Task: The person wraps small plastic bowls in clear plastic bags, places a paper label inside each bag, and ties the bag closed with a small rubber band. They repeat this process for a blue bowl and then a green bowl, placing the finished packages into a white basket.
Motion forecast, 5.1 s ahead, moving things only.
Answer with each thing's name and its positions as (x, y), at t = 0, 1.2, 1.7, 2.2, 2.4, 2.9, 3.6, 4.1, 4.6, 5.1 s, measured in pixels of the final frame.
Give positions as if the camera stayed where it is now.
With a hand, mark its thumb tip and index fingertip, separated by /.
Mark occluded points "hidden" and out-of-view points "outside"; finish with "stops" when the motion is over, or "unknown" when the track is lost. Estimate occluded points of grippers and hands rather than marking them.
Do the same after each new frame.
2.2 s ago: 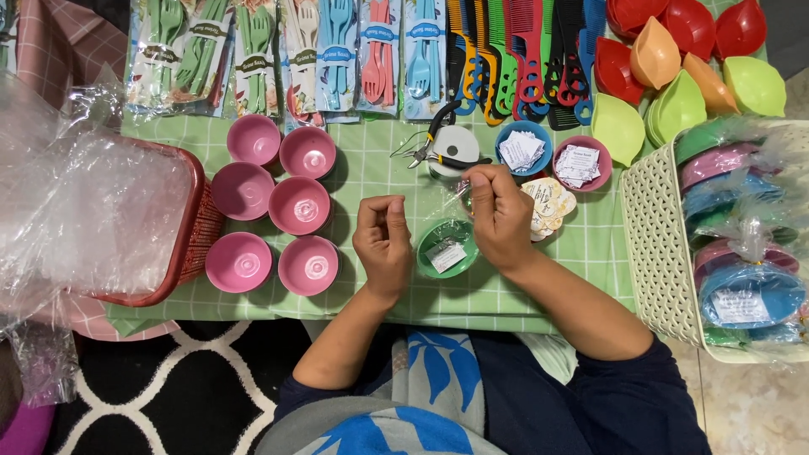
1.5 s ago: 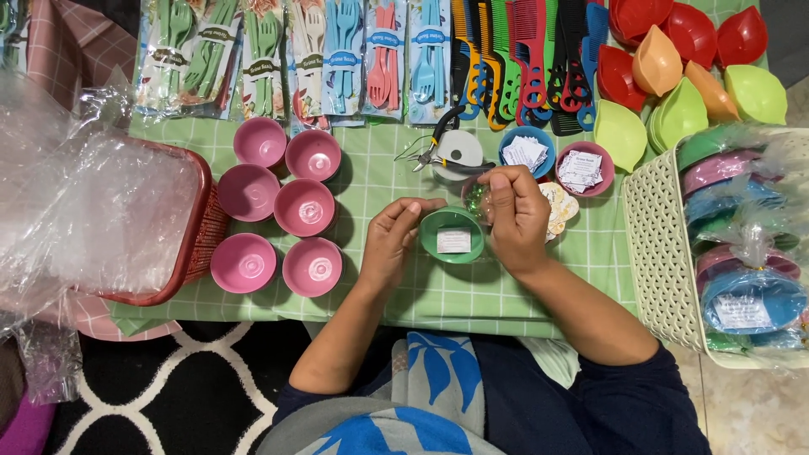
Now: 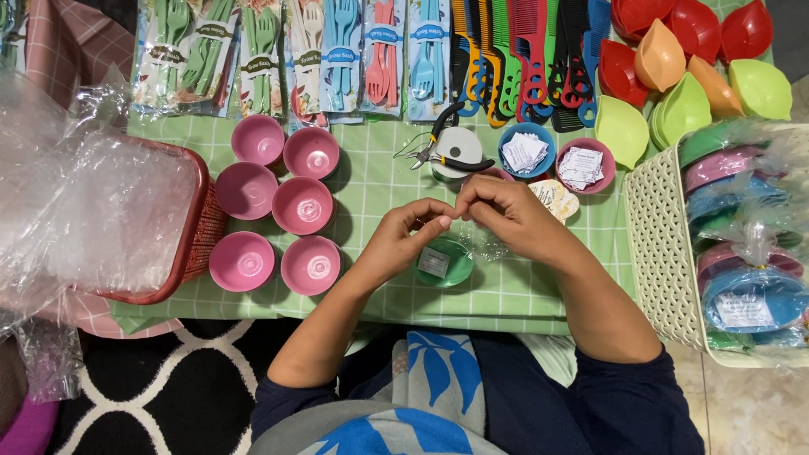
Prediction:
green bowl with label in clear plastic bag: (444, 259) (449, 254) (448, 250) (449, 245) (450, 250) (457, 248) (448, 257) (448, 263) (451, 268) (454, 269)
left hand: (450, 216)/(459, 214) (449, 227)/(451, 211) (450, 221)/(449, 218) (441, 216)/(440, 213) (445, 219)/(443, 215) (460, 227)/(460, 214) (464, 240)/(455, 219) (456, 228)/(459, 218) (460, 239)/(463, 241) (462, 240)/(465, 242)
right hand: (466, 204)/(458, 216) (470, 216)/(464, 218) (468, 222)/(459, 185) (455, 221)/(445, 214) (453, 216)/(444, 212) (474, 213)/(466, 206) (471, 220)/(459, 221) (474, 221)/(463, 228) (472, 235)/(466, 237) (480, 240)/(466, 221)

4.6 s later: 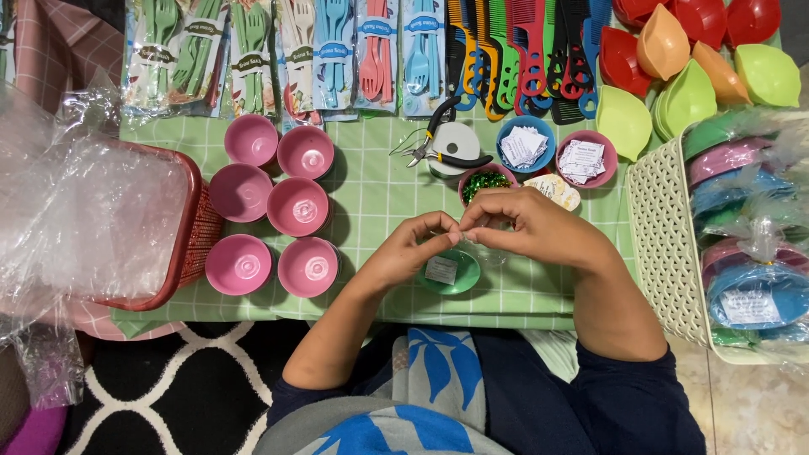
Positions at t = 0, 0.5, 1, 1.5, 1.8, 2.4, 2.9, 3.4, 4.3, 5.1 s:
green bowl with label in clear plastic bag: (450, 268) (453, 269) (456, 259) (457, 274) (455, 275) (454, 258) (434, 246) (438, 239) (443, 231) (447, 228)
left hand: (460, 238)/(462, 240) (461, 239)/(464, 241) (456, 233)/(456, 232) (460, 240)/(462, 241) (459, 238)/(462, 241) (460, 230)/(462, 221) (430, 213)/(433, 208) (415, 212)/(411, 213) (411, 200)/(413, 206) (412, 199)/(421, 208)
right hand: (471, 234)/(465, 236) (479, 239)/(464, 221) (468, 234)/(456, 186) (467, 236)/(448, 215) (464, 233)/(462, 232) (468, 222)/(465, 223) (450, 227)/(461, 151) (435, 217)/(429, 211) (428, 211)/(424, 209) (432, 207)/(423, 206)

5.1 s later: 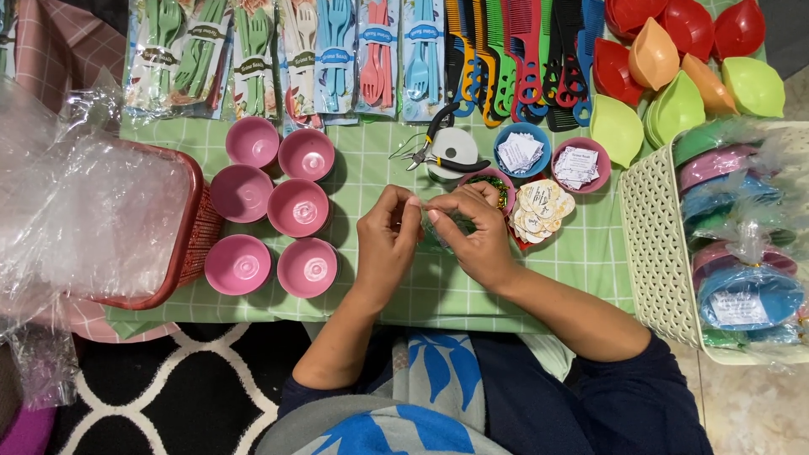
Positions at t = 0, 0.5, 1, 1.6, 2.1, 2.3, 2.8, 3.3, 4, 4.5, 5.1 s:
left hand: (412, 200)/(421, 210) (416, 200)/(425, 213) (412, 199)/(427, 215) (440, 218)/(429, 218) (424, 210)/(418, 214) (414, 205)/(414, 213) (414, 201)/(421, 213) (417, 204)/(427, 218) (423, 209)/(419, 212) (409, 201)/(416, 212) (409, 200)/(420, 216)
right hand: (432, 208)/(423, 207) (432, 211)/(429, 208) (435, 204)/(424, 204) (445, 200)/(425, 202) (436, 211)/(434, 199) (431, 214)/(431, 213) (433, 213)/(429, 213) (435, 209)/(423, 201) (433, 215)/(428, 200) stops

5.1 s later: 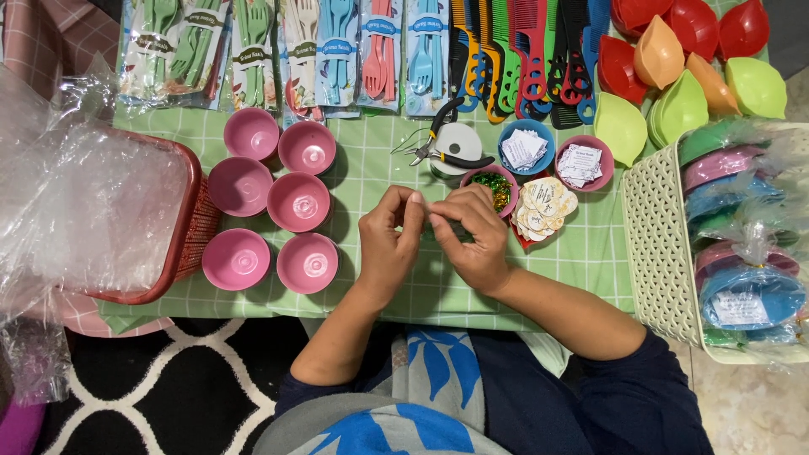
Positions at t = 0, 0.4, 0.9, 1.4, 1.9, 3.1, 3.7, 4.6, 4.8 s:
green bowl with label in clear plastic bag: (446, 227) (448, 224) (442, 222) (449, 265) (448, 258) (426, 248) (428, 250) (450, 220) (446, 223)
left hand: (414, 196)/(424, 212) (419, 196)/(430, 211) (411, 208)/(416, 204) (443, 230)/(451, 223) (443, 223)/(453, 235) (418, 206)/(430, 209) (423, 208)/(433, 210) (447, 176)/(457, 180) (442, 180)/(450, 184)
right hand: (433, 213)/(429, 205) (440, 207)/(442, 198) (438, 207)/(427, 200) (447, 219)/(441, 225) (457, 209)/(447, 212) (505, 183)/(505, 180) (496, 197)/(496, 195) (511, 176)/(508, 172) (500, 178)/(500, 173)

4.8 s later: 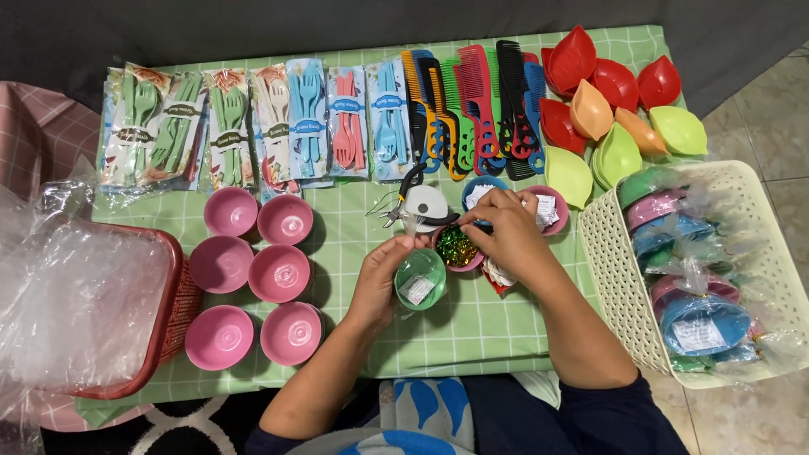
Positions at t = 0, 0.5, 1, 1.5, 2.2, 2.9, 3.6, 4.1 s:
green bowl with label in clear plastic bag: (420, 279) (418, 285) (425, 291) (424, 289) (414, 286) (401, 276) (393, 271) (419, 289)
small metallic twist tie: hidden hidden hidden hidden (443, 256) (429, 252) (415, 246) (433, 265)
left hand: (412, 240)/(420, 242) (413, 247)/(421, 250) (426, 250)/(432, 252) (423, 248)/(429, 250) (429, 259)/(438, 258) (413, 257)/(420, 256) (399, 245)/(407, 247) (424, 262)/(431, 255)
right hand: (466, 230)/(466, 226) (458, 235)/(462, 234) (461, 240)/(462, 241) (465, 235)/(461, 233) (453, 253)/(450, 255) (437, 254)/(434, 261) (416, 253)/(422, 257) (442, 275)/(442, 275)

